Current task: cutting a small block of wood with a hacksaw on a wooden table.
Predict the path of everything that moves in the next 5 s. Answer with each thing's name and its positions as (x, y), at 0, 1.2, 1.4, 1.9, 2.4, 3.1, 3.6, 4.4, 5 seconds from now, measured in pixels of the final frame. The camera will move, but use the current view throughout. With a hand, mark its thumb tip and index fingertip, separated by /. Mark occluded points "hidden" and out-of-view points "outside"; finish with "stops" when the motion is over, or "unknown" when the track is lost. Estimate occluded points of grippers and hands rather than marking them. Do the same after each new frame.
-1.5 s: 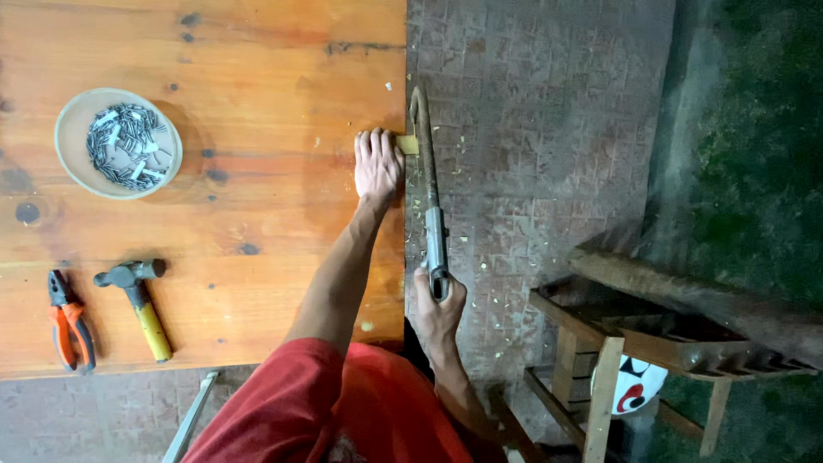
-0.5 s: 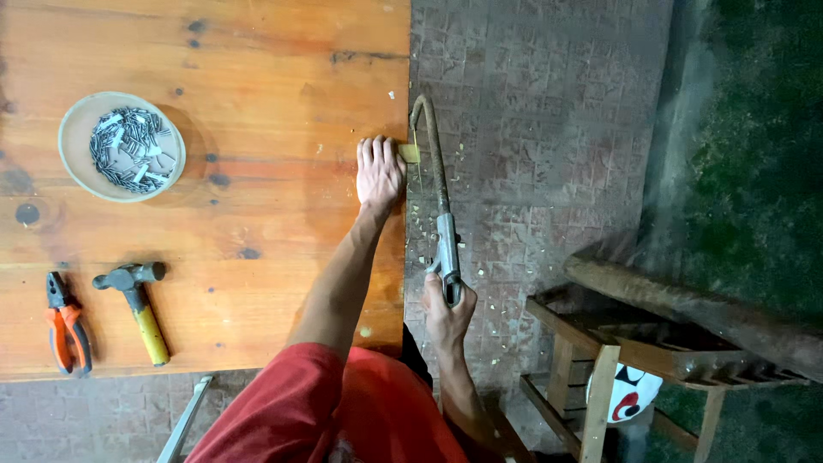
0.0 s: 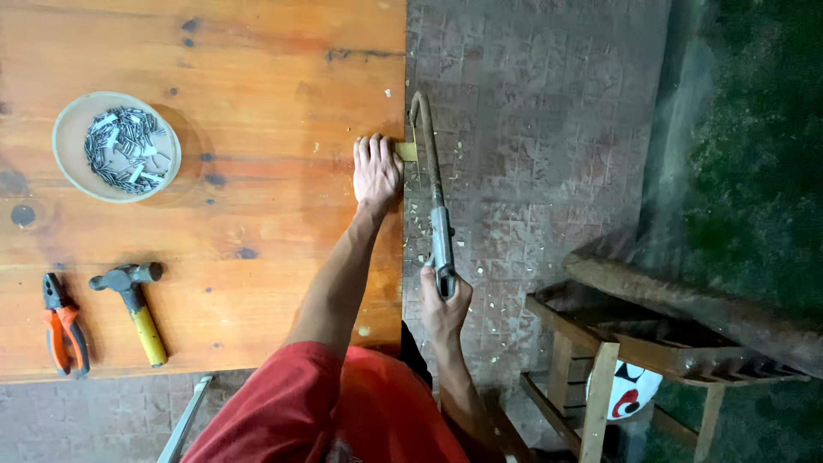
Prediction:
hacksaw with gray handle: (437, 199) (435, 127) (436, 126) (438, 132) (427, 116) (423, 111) (418, 136) (434, 130) (436, 140)
right hand: (428, 268)/(426, 296) (424, 180)/(424, 194) (425, 181)/(425, 196) (426, 189)/(427, 205) (420, 168)/(417, 185) (411, 161)/(411, 176) (405, 190)/(404, 210) (424, 180)/(422, 195) (421, 199)/(419, 222)

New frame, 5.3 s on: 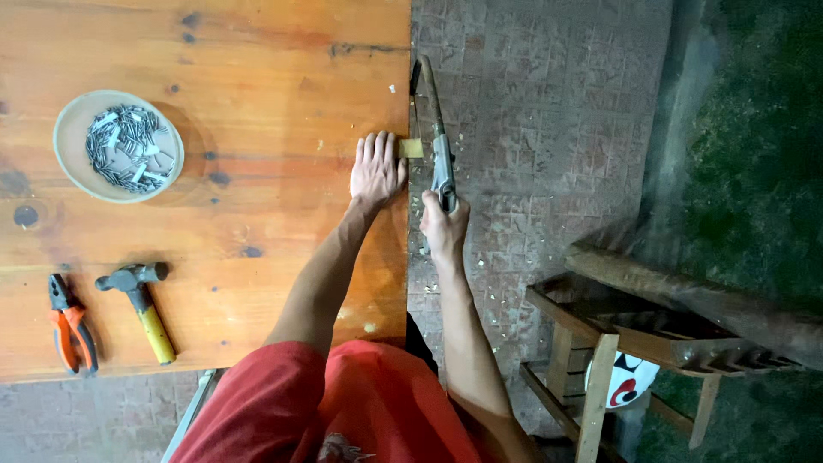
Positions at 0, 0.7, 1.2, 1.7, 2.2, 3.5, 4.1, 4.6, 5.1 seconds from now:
hacksaw with gray handle: (440, 138) (444, 151) (438, 115) (444, 117) (447, 150) (443, 122) (441, 106) (444, 129) (462, 133)
right hand: (427, 195)/(426, 215) (425, 210)/(426, 234) (428, 159)/(425, 180) (431, 158)/(430, 175) (431, 203)/(430, 218) (427, 174)/(427, 191) (431, 146)/(430, 165) (430, 184)/(430, 204) (447, 173)/(460, 194)

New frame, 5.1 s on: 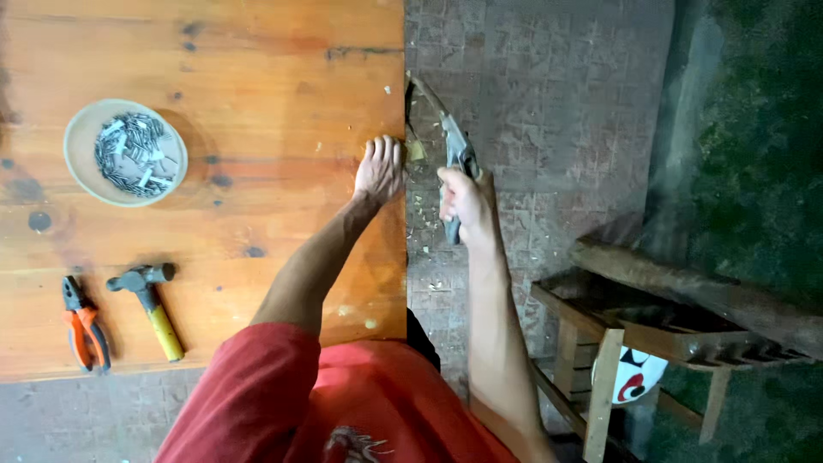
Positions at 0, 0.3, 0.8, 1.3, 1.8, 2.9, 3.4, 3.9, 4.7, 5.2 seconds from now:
hacksaw with gray handle: (450, 131) (434, 115) (437, 118) (441, 132) (435, 120) (435, 119) (450, 175) (442, 176) (448, 179) (445, 183)
right hand: (438, 170)/(450, 191) (422, 140)/(430, 157) (421, 164)/(425, 184) (431, 164)/(439, 186) (419, 169)/(424, 187) (420, 153)/(428, 170) (433, 228)/(433, 254) (423, 226)/(421, 255) (427, 231)/(428, 250) (424, 235)/(426, 255)

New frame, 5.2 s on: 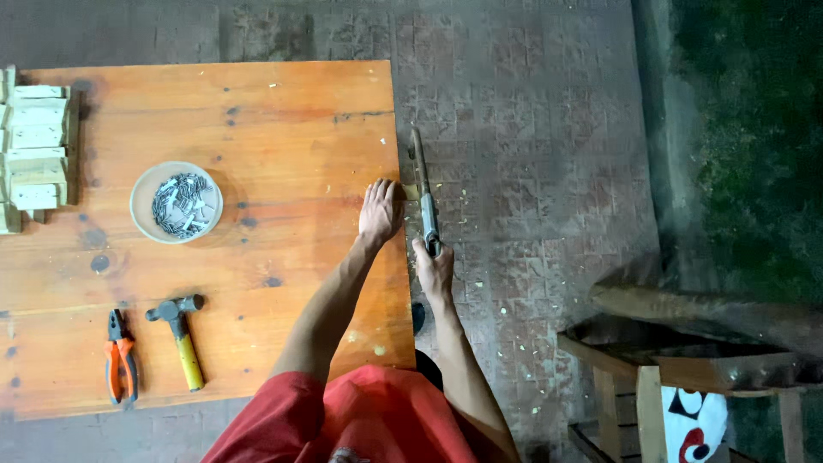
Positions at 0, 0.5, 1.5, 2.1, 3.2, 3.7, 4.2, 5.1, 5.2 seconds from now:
hacksaw with gray handle: (426, 194) (426, 195) (419, 191) (417, 186) (418, 170) (415, 160) (419, 159) (424, 195) (428, 188)
right hand: (413, 241)/(416, 259) (414, 241)/(417, 262) (411, 241)/(414, 261) (407, 232)/(409, 255) (409, 202)/(410, 218) (404, 177)/(405, 189) (406, 172)/(412, 185) (412, 234)/(416, 250) (413, 231)/(416, 246)

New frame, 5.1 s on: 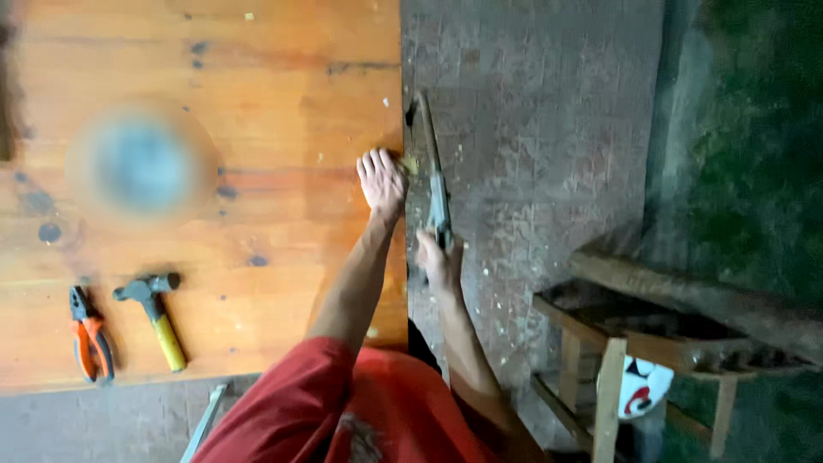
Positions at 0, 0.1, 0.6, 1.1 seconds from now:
hacksaw with gray handle: (436, 177) (441, 170) (435, 148) (429, 130)
right hand: (419, 222)/(422, 239) (421, 219)/(423, 237) (418, 184)/(423, 202) (419, 146)/(422, 162)

